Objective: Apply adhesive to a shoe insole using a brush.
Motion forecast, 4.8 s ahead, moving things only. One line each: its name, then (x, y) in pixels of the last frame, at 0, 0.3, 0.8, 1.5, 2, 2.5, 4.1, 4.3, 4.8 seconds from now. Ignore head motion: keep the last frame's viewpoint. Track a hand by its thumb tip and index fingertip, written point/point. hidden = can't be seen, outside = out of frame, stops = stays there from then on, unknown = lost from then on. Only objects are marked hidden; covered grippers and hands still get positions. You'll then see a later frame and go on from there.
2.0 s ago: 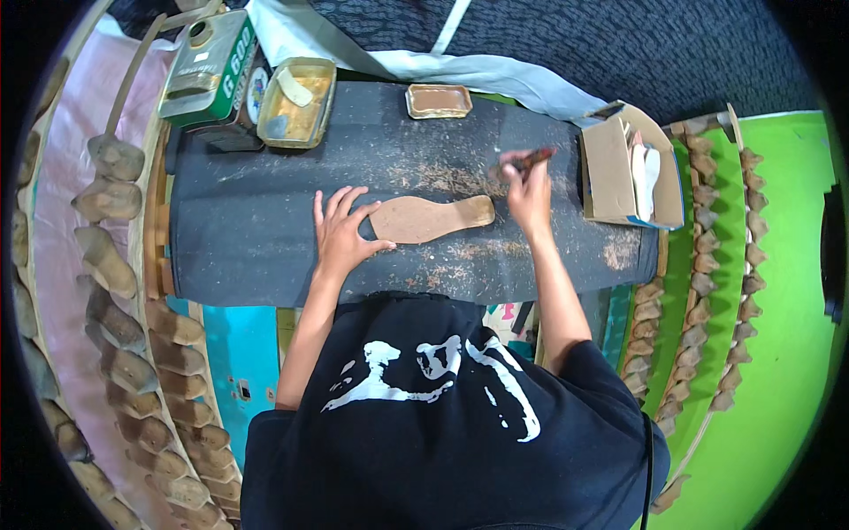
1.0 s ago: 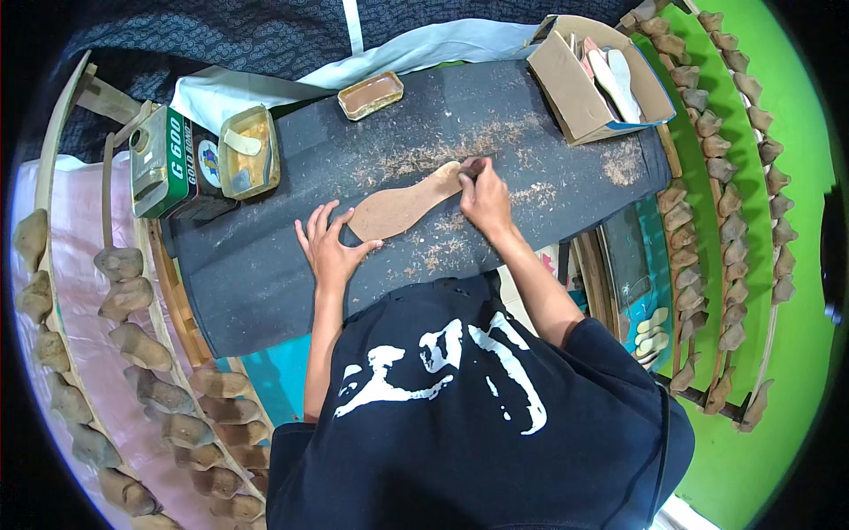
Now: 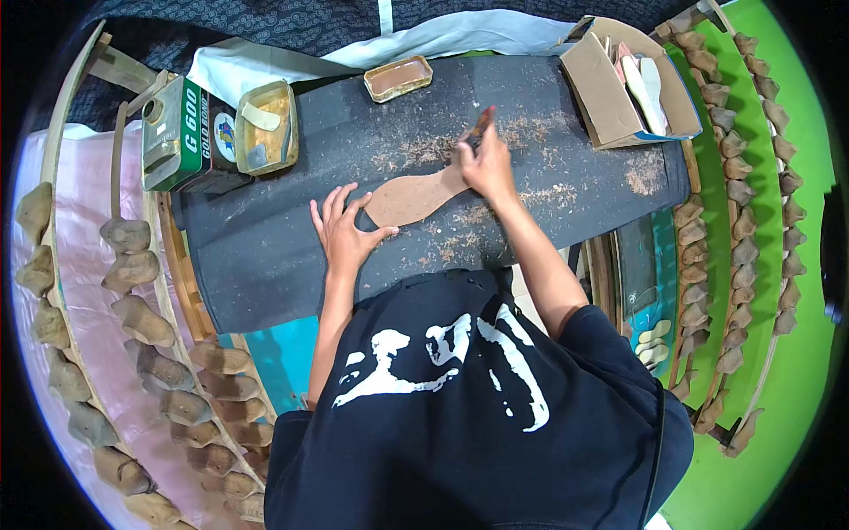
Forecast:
wooden-handled glue brush: (476, 132) (451, 169) (495, 168) (420, 179) (512, 152) (455, 177) (406, 206) (466, 157) (414, 199)
right hand: (463, 147)/(485, 115) (443, 174)/(450, 164) (482, 171)/(488, 166) (414, 184)/(422, 174) (506, 152)/(513, 147) (440, 192)/(453, 188) (400, 216)/(405, 204) (455, 166)/(460, 157) (416, 201)/(420, 191)

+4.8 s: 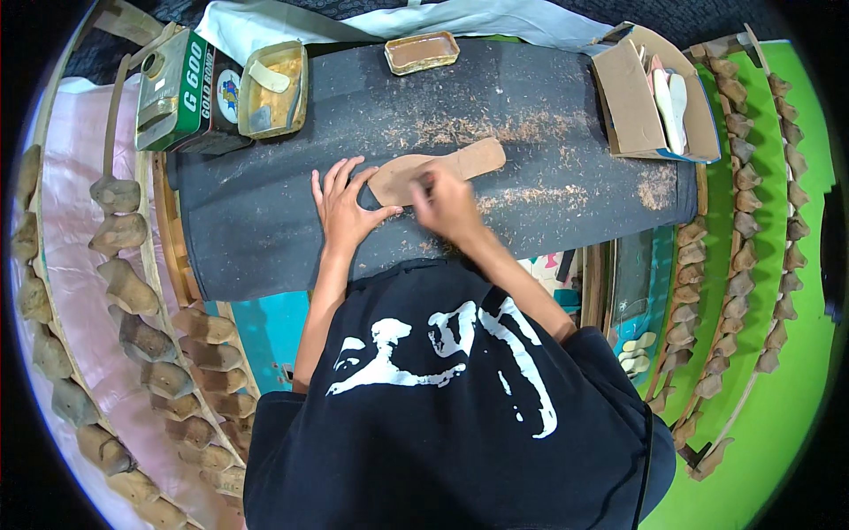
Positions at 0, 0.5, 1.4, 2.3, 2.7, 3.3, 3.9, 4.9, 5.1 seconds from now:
wooden-handled glue brush: (423, 183) (550, 140) (484, 52) (462, 31) (453, 41) (445, 41) stops
tan insole with gray back: (435, 167) (425, 175) (410, 196) (434, 178) (433, 186) (415, 298) (404, 407) (391, 397) (396, 405)
left hand: (399, 213)/(374, 174) (394, 215)/(367, 178) (391, 245)/(349, 216) (418, 225)/(376, 197) (422, 236)/(374, 211) (417, 343)/(377, 329) (405, 428)/(399, 421) (370, 404)/(357, 402) (368, 402)/(355, 400)
right hand: (424, 184)/(429, 174) (534, 138)/(542, 135) (463, 48)/(472, 43) (438, 26)/(448, 33) (445, 46)/(447, 50) (471, 245)/(459, 239) (427, 383)/(417, 383) (440, 408)/(426, 393) (439, 404)/(427, 393)

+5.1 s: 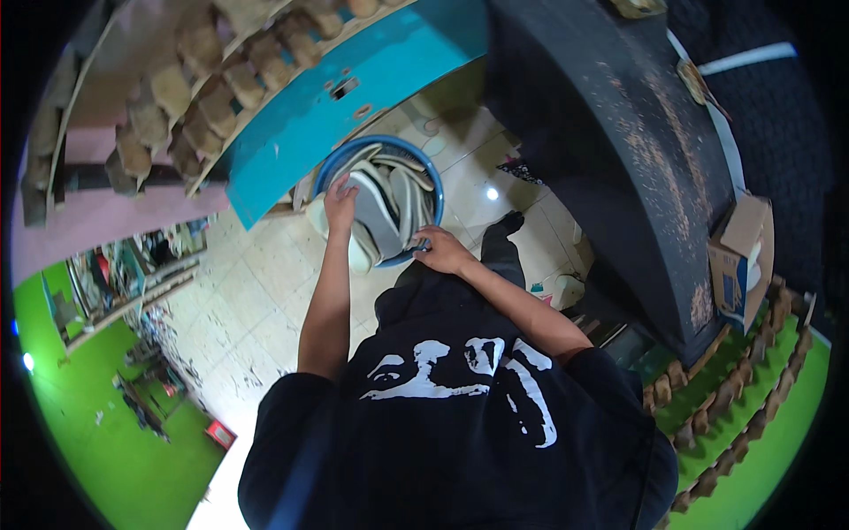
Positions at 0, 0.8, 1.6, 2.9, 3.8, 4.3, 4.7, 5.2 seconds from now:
wooden-handled glue brush: (703, 90) (703, 90) (703, 90) (703, 90) (703, 90) (703, 90) (711, 107) (720, 96)
tan insole with white back: (744, 268) (744, 268) (744, 268) (737, 267) (635, 118) stops
left hand: (357, 186)/(347, 174) (625, 171)/(630, 157) (738, 231)/(745, 233) (751, 253)/(755, 251) (617, 81)/(616, 70) (610, 97)/(621, 70) stops
right hand: (416, 257)/(416, 239) (651, 215)/(656, 207) (705, 277)/(707, 277) (723, 296)/(726, 291) (660, 155)/(669, 158) (659, 152)/(670, 157) (705, 114)/(703, 121) (705, 91)/(704, 96)

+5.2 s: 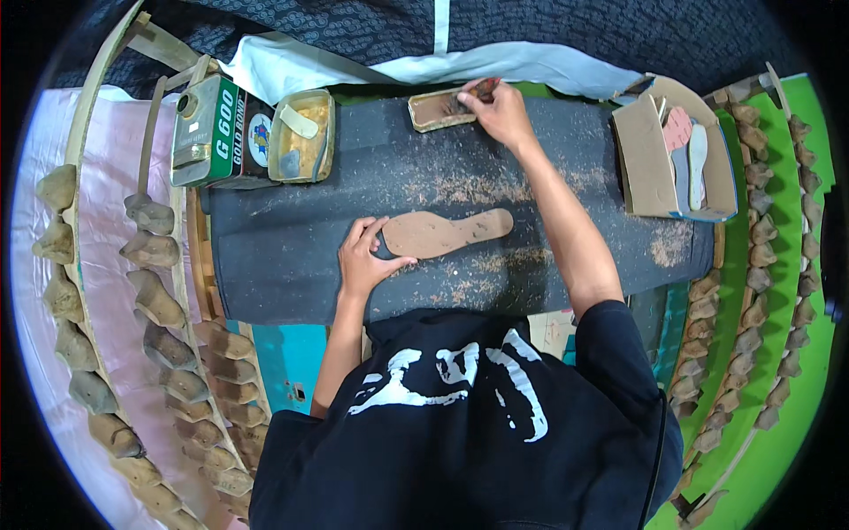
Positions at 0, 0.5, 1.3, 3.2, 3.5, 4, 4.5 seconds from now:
wooden-handled glue brush: (475, 93) (501, 219) (498, 215) (537, 224) (481, 240) (503, 215) (528, 199)
right hand: (463, 93)/(468, 93) (490, 214)/(493, 210) (486, 213)/(496, 202) (524, 217)/(529, 210) (473, 240)/(475, 233) (497, 211)/(500, 203) (518, 196)/(526, 187)

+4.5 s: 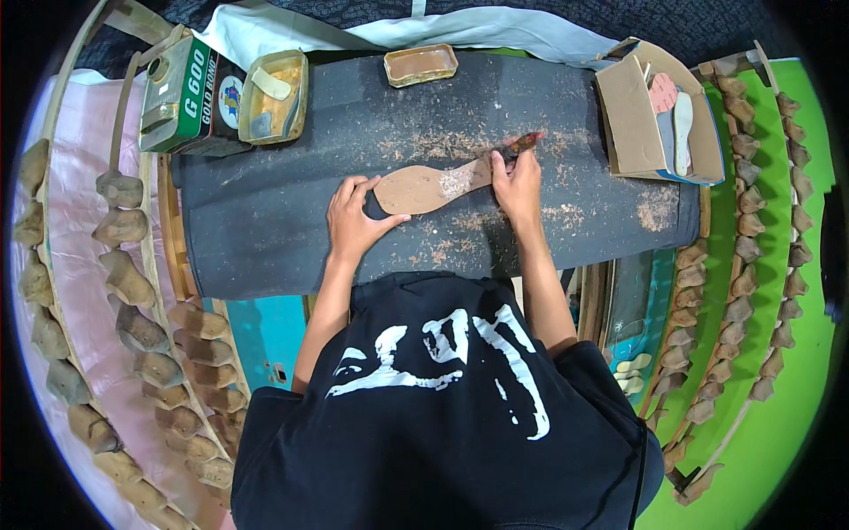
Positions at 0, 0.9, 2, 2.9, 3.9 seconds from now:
wooden-handled glue brush: (509, 151) (522, 153) (428, 44) (465, 159) (464, 167)
left hand: (406, 220)/(377, 181) (405, 218)/(376, 180) (405, 219)/(377, 178) (409, 216)/(390, 170) (411, 205)/(395, 158)
right hand: (498, 153)/(506, 145) (500, 150)/(512, 142) (422, 58)/(427, 32) (457, 178)/(459, 159) (456, 193)/(460, 177)

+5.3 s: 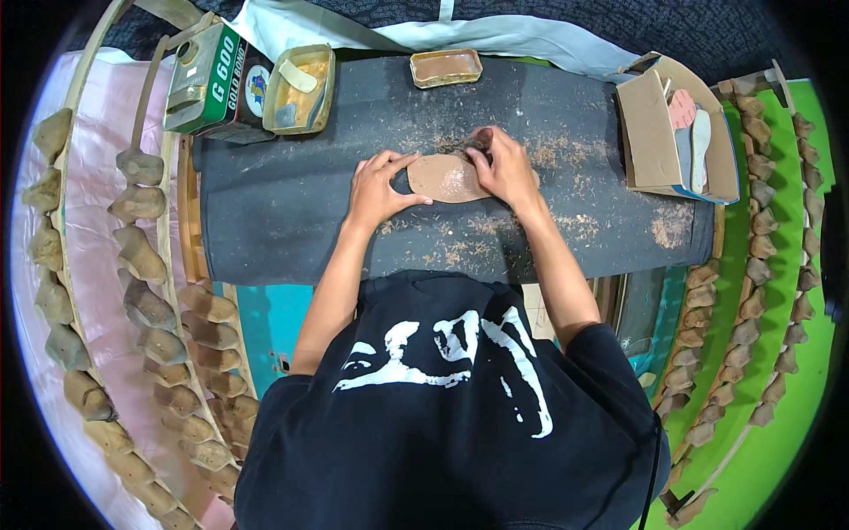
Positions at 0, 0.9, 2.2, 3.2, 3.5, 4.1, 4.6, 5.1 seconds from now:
wooden-handled glue brush: (476, 142) (444, 177) (449, 186) (449, 173) (478, 102) (475, 55) (502, 51) (457, 171)
right hand: (469, 155)/(476, 145) (440, 191)/(446, 173) (443, 198)/(447, 187) (448, 175)/(452, 166) (455, 117)/(460, 106) (463, 65)/(471, 56) (475, 64)/(486, 55) (443, 179)/(448, 166)

